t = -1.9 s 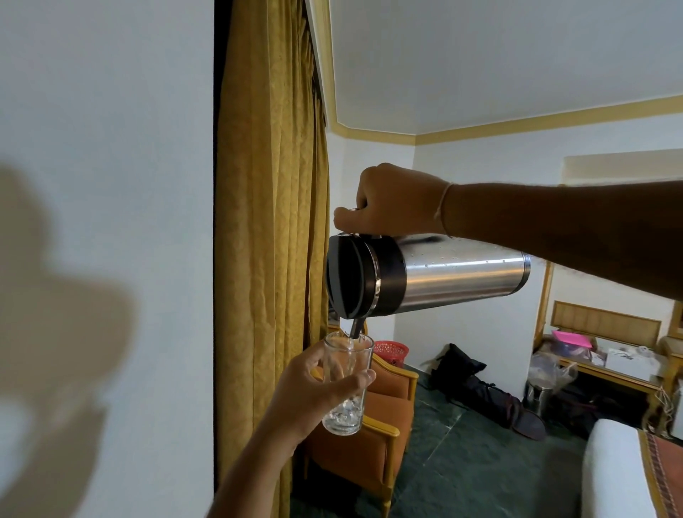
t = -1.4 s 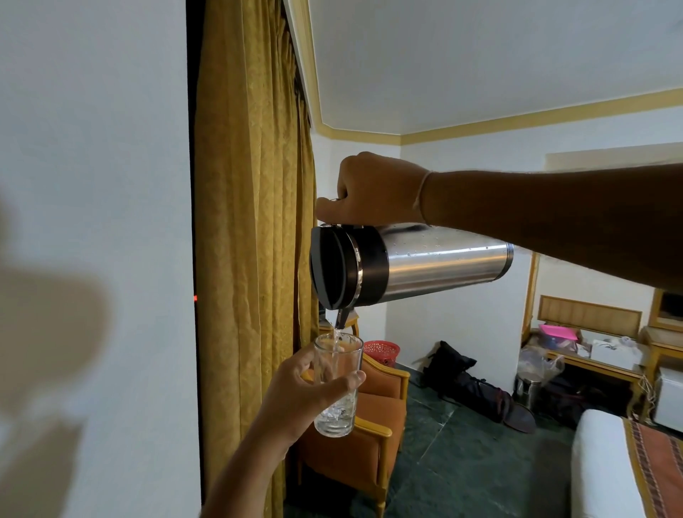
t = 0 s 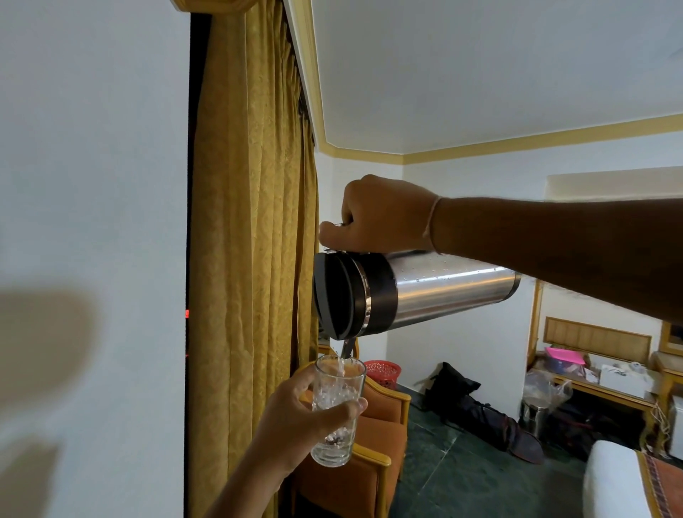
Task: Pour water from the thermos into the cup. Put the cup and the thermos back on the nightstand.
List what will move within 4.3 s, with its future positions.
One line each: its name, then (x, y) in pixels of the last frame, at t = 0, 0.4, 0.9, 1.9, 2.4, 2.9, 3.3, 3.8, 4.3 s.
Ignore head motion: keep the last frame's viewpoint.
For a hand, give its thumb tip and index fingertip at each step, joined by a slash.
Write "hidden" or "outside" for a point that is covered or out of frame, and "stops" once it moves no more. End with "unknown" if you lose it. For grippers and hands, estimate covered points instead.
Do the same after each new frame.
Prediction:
clear drinking glass: (336, 410) (337, 405) (338, 405) (334, 399) (314, 440) outside outside outside outside
steel thermos with black lid: (414, 289) (417, 290) (424, 293) (422, 324) (427, 430) outside outside outside outside
left hand: (363, 408)/(347, 371) (362, 404)/(349, 371) (363, 401)/(347, 366) (361, 392)/(343, 365) (336, 439)/(318, 412) outside outside outside outside
right hand: (318, 226)/(370, 235) (326, 232)/(374, 240) (332, 237)/(377, 243) (357, 230)/(400, 255) (464, 326)/(460, 364) outside outside outside outside

